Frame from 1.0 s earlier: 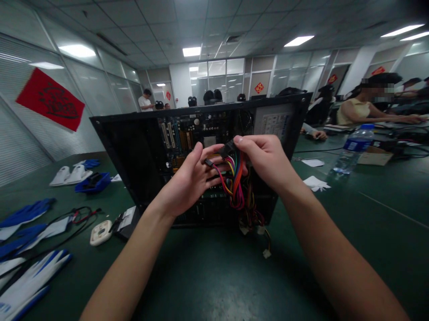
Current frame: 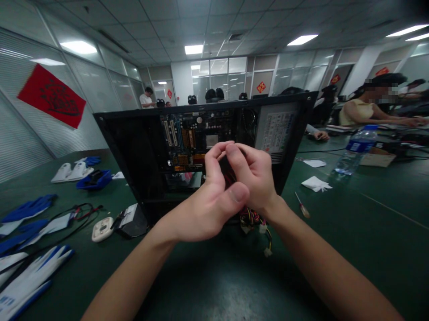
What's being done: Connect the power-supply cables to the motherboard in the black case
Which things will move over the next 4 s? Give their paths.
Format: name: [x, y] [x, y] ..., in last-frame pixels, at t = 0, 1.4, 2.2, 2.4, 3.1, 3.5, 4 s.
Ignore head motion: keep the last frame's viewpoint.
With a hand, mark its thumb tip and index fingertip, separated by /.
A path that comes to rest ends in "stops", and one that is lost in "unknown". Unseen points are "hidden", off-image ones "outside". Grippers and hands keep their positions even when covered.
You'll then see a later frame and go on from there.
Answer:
multicolored power cable bundle with black connector: [228, 174] [230, 176] [239, 175] [245, 176] [229, 174] [234, 175] [222, 178]
left hand: [247, 183]/[230, 143] [275, 235]/[239, 144] [285, 232]/[229, 139] [291, 246]/[237, 147] [242, 204]/[236, 151] [234, 184]/[232, 153] [221, 171]/[218, 189]
right hand: [226, 146]/[220, 168] [235, 151]/[218, 168] [215, 166]/[217, 170] [225, 187]/[222, 181] [213, 184]/[221, 188] [222, 151]/[232, 163] [221, 146]/[225, 164]

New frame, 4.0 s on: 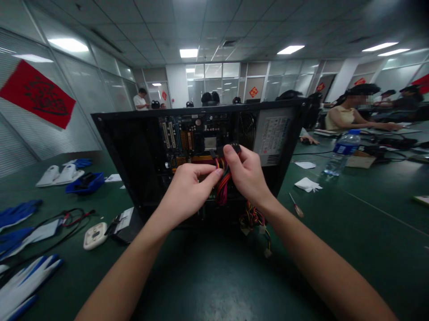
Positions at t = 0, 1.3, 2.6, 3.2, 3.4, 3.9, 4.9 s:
multicolored power cable bundle with black connector: [223, 181] [209, 180] [211, 183] stops
left hand: [223, 174]/[219, 192] [205, 177]/[202, 183] [210, 182]/[202, 191] [211, 184]/[203, 193] [210, 183]/[202, 192] [210, 180]/[201, 187] [208, 176]/[204, 182]
right hand: [223, 149]/[226, 166] [211, 170]/[216, 179] [221, 179]/[218, 179] stops

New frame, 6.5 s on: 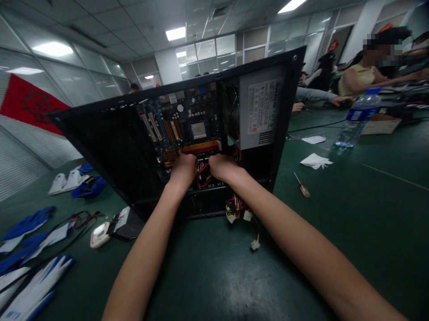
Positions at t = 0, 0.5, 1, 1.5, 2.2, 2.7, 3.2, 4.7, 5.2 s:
multicolored power cable bundle with black connector: [203, 171] [203, 172] [202, 170] [200, 167] [202, 168] [202, 169] [203, 169] [207, 178] [210, 178]
left hand: [197, 163]/[197, 167] [195, 162]/[195, 167] [200, 166]/[200, 171] [199, 168]/[201, 172] [204, 171]/[202, 168] [199, 172]/[200, 163] [198, 172]/[197, 151] [204, 172]/[204, 176] [205, 173]/[205, 177]
right hand: [213, 166]/[211, 167] [213, 166]/[211, 167] [203, 167]/[205, 172] [202, 168]/[204, 173] [207, 161]/[206, 161] [206, 163]/[206, 159] [209, 164]/[205, 151] [210, 184]/[212, 183] unknown

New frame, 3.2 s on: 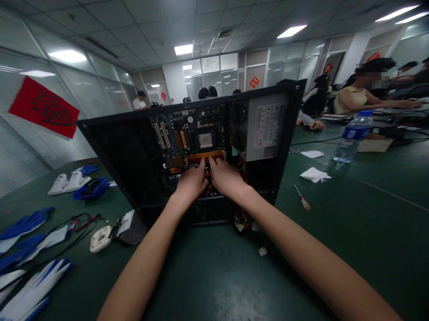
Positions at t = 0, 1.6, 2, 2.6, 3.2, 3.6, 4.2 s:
multicolored power cable bundle with black connector: [208, 177] [211, 185] [214, 186] [214, 186] [206, 190] [197, 191] [206, 192]
left hand: [203, 180]/[203, 159] [209, 180]/[208, 184] [210, 180]/[209, 184] [210, 180]/[209, 186] [197, 158]/[205, 170] [185, 147]/[191, 171] [197, 149]/[204, 172]
right hand: [214, 172]/[211, 160] [214, 191]/[216, 191] unknown

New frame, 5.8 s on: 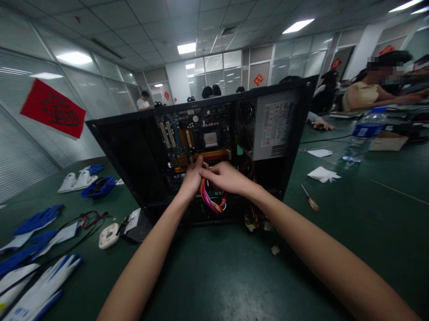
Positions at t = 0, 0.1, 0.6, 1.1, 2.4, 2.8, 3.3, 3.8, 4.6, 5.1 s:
multicolored power cable bundle with black connector: [208, 196] [207, 196] [209, 195] [212, 190] [210, 174] [213, 174] [216, 172] [215, 176] [214, 180] [212, 179]
left hand: [202, 153]/[205, 171] [202, 153]/[204, 170] [199, 155]/[208, 168] [190, 151]/[212, 165] [209, 157]/[217, 162] [207, 161]/[215, 166] [208, 165]/[213, 169] [209, 170]/[208, 180] stops
right hand: [197, 173]/[211, 187] [193, 180]/[208, 191] [199, 183]/[208, 192] [204, 173]/[208, 183] [214, 157]/[213, 160] [211, 160]/[209, 161] [211, 163]/[210, 164] [216, 165]/[216, 169] [215, 170]/[218, 173] [216, 167]/[219, 173]

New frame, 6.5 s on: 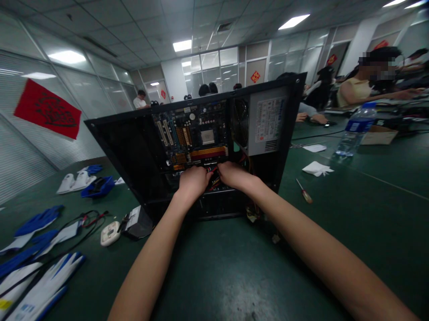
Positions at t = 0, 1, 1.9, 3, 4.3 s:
right hand: [220, 173]/[219, 174] [214, 176]/[215, 178] [217, 174]/[218, 175] [210, 179]/[209, 182] [214, 182]/[214, 184]

